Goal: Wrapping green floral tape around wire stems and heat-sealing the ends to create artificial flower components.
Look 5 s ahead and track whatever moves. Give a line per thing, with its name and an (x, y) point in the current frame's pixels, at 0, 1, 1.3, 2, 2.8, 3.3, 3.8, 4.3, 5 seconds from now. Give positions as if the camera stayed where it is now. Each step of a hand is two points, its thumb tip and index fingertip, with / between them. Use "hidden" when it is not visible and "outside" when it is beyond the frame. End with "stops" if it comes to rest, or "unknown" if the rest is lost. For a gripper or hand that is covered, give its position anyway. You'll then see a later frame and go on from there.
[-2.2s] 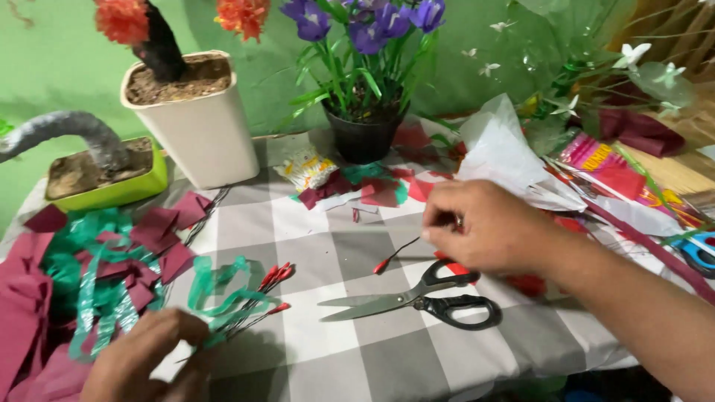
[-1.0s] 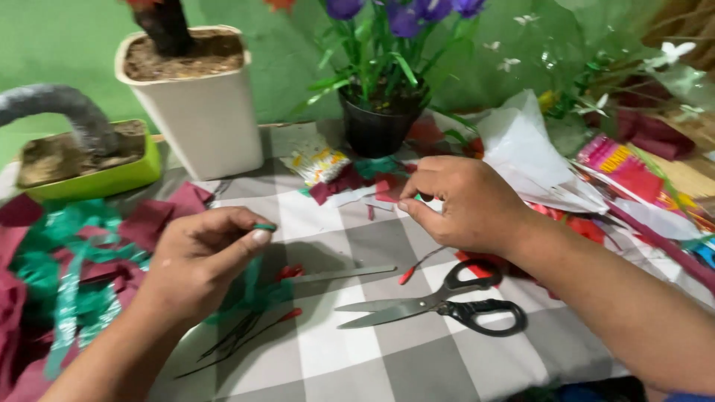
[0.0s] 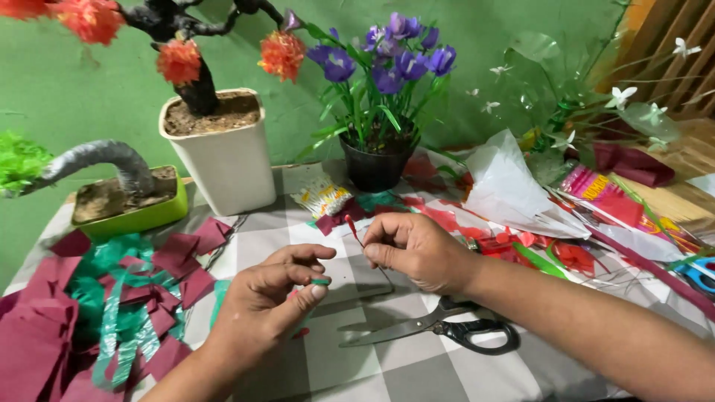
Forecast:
wire stem with red bud: (366, 249) (340, 277) (336, 284) (332, 290) (335, 287) (332, 295) (314, 299) (291, 266) (325, 290)
green floral tape strip: (223, 299) (298, 323) (299, 324) (301, 326) (300, 328) (232, 294) (293, 327) (285, 317) (234, 287)
translucent hot glue stick: (355, 295) (355, 295) (355, 295) (355, 295) (355, 295) (355, 295) (355, 295) (355, 295) (380, 256)
left hand: (323, 288)/(326, 290) (321, 284)/(323, 287) (323, 283)/(325, 282) (321, 281)/(317, 293) (324, 291)/(324, 294) (331, 298)/(323, 311) (311, 287)/(312, 296) (293, 269)/(295, 278) (323, 297)/(324, 306)
right hand: (366, 253)/(368, 253) (348, 285)/(350, 290) (346, 293)/(349, 297) (343, 299)/(347, 304) (344, 295)/(346, 299) (338, 304)/(345, 306) (429, 253)/(434, 256) (379, 293)/(378, 288) (387, 266)/(387, 255)

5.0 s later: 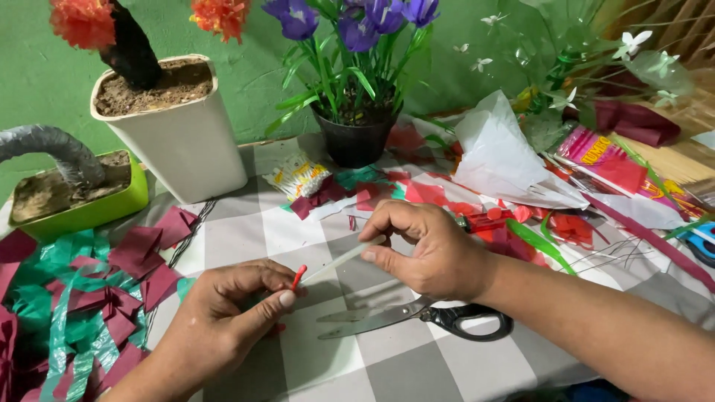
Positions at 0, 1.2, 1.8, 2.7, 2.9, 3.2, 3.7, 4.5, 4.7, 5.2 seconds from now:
wire stem with red bud: (295, 286) (224, 257) (232, 260) (261, 270) (263, 270) (266, 272) (268, 274) (265, 271) stops
green floral tape strip: (188, 290) (230, 305) (233, 307) (255, 310) (257, 311) (258, 309) (258, 315) (258, 311) stops
translucent hot glue stick: (341, 260) (271, 207) (281, 218) (311, 241) (314, 243) (319, 243) (320, 247) (317, 244) stops
red lighter: (483, 222) (483, 222) (466, 211) (384, 228) (386, 231) (384, 232) stops
left hand: (293, 294)/(296, 303) (220, 250)/(231, 247) (229, 257)/(234, 252) (263, 277)/(270, 290) (265, 279)/(272, 290) (266, 280)/(275, 290) (270, 284)/(276, 290) (267, 279)/(276, 288) stops
right hand: (364, 255)/(364, 243) (453, 178)/(452, 184) (480, 217)/(475, 213) (378, 204)/(377, 239) (385, 211)/(384, 241) (385, 216)/(387, 246) (379, 213)/(371, 243) stops

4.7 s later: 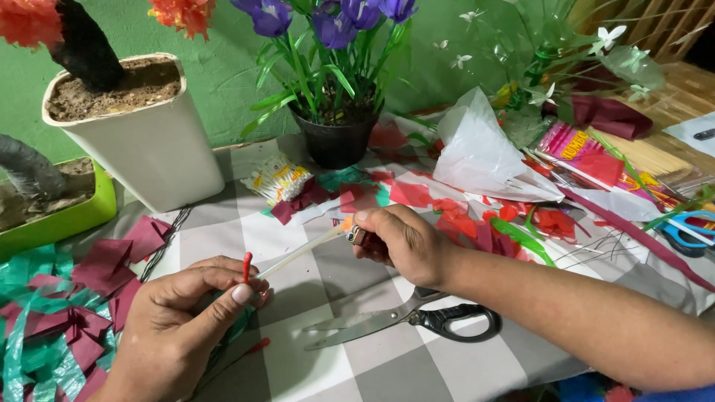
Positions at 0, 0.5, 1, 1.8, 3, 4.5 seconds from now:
wire stem with red bud: (246, 281) (244, 281) (260, 284) (268, 283) (265, 290) (242, 271)
green floral tape strip: (239, 324) (238, 323) (250, 338) (152, 333) (151, 331) (240, 338)
translucent hot glue stick: (298, 252) (299, 250) (313, 234) (310, 276) (303, 284) (353, 226)
red lighter: (366, 239) (368, 238) (365, 285) (360, 281) (356, 285) (387, 255)
left hand: (248, 291)/(256, 301) (247, 288)/(253, 301) (260, 287)/(273, 290) (275, 289)/(277, 296) (273, 294)/(260, 303) (251, 283)/(235, 286)
right hand: (362, 214)/(359, 247) (366, 213)/(358, 248) (328, 261)/(313, 249) (314, 289)/(314, 285) (311, 295)/(318, 295) (345, 233)/(340, 233)

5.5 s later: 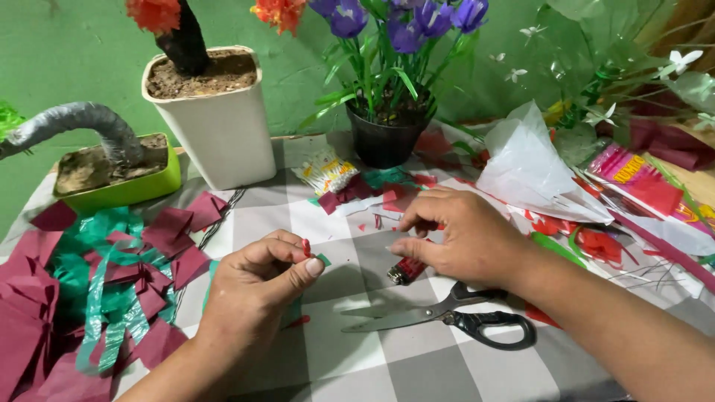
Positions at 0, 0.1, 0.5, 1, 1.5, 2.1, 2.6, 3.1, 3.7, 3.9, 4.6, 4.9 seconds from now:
wire stem with red bud: (307, 254) (314, 263) (349, 283) (360, 249) (349, 278) (347, 275) (346, 279) (350, 278) (348, 279) (348, 281) (350, 276) (351, 274)
green floral tape strip: (293, 307) (216, 291) (222, 292) (293, 304) (300, 308) (298, 316) (302, 303) (303, 300) (311, 303) (311, 305) (305, 276) (308, 317)
translucent hot glue stick: (451, 252) (455, 255) (469, 266) stops
left hand: (318, 267)/(304, 271) (326, 275)/(313, 275) (348, 292)/(339, 286) (307, 259)/(299, 254) (314, 260)/(309, 266) (315, 263)/(314, 260) (324, 272)/(301, 260) (319, 271)/(293, 262) (321, 277)/(295, 267) (325, 280)/(300, 268) (326, 278)/(307, 260) (330, 284)/(306, 255)
right hand: (393, 256)/(402, 241) (369, 262)/(373, 253) (335, 304)/(353, 301) (357, 275)/(372, 282) (347, 295)/(360, 298) (346, 292)/(365, 298) (346, 295)/(357, 300) (349, 293)/(366, 297) (350, 289)/(371, 298) (350, 291)/(375, 298) (362, 285)/(386, 296) (359, 286)/(389, 296)

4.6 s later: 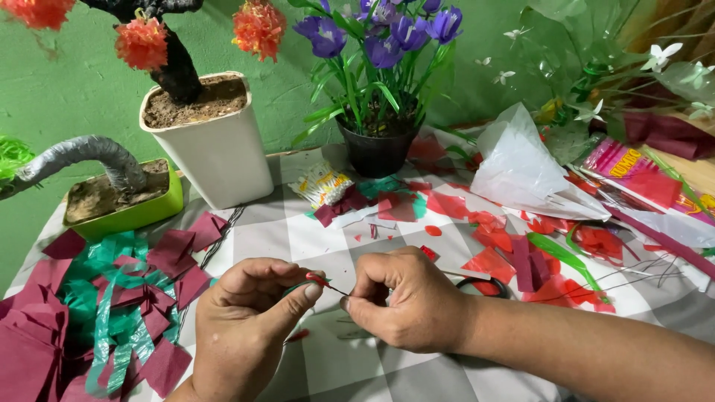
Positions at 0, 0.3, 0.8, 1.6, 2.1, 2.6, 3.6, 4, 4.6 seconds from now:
wire stem with red bud: (336, 290) (338, 288) (353, 305) (338, 291) (336, 292) (337, 289) (349, 295) (350, 321) (335, 360)
green floral tape strip: (293, 293) (296, 333) (304, 294) (316, 296) (301, 302) (301, 300) (314, 296) (326, 288) (317, 318)
left hand: (313, 293)/(294, 277) (318, 299)/(293, 272) (326, 301)/(307, 284) (329, 309)/(312, 272) (328, 301)/(308, 287) (327, 295)/(306, 282) (338, 299)/(316, 288) (350, 292)/(327, 273) (353, 326)/(330, 307)
right hand: (349, 299)/(371, 309) (347, 299)/(375, 308) (349, 282)/(343, 310) (341, 294)/(350, 309) (339, 301)/(344, 308) (340, 297)/(357, 313) (336, 306)/(369, 310) (356, 283)/(322, 264) (355, 310)/(338, 322)

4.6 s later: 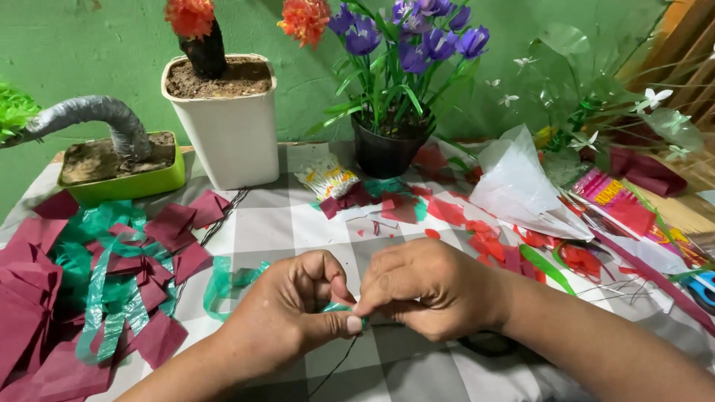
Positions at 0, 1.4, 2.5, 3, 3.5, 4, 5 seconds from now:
wire stem with red bud: (347, 351) (351, 305) (326, 334) (362, 294) (369, 304) (358, 313) (337, 331)
green floral tape strip: (332, 308) (320, 295) (331, 295) (330, 300) (324, 296) (318, 304) (315, 308)
left hand: (362, 321)/(341, 299) (365, 317)/(350, 274) (358, 300)/(332, 291) (356, 298)/(335, 298) (354, 304)/(345, 274) (361, 305)/(346, 302) (354, 307)/(330, 311)
right hand: (374, 302)/(359, 313) (371, 292)/(394, 295) (379, 290)/(361, 295) (376, 289)/(373, 290) (386, 281)/(372, 295) (375, 293)/(385, 305) (370, 306)/(383, 299)

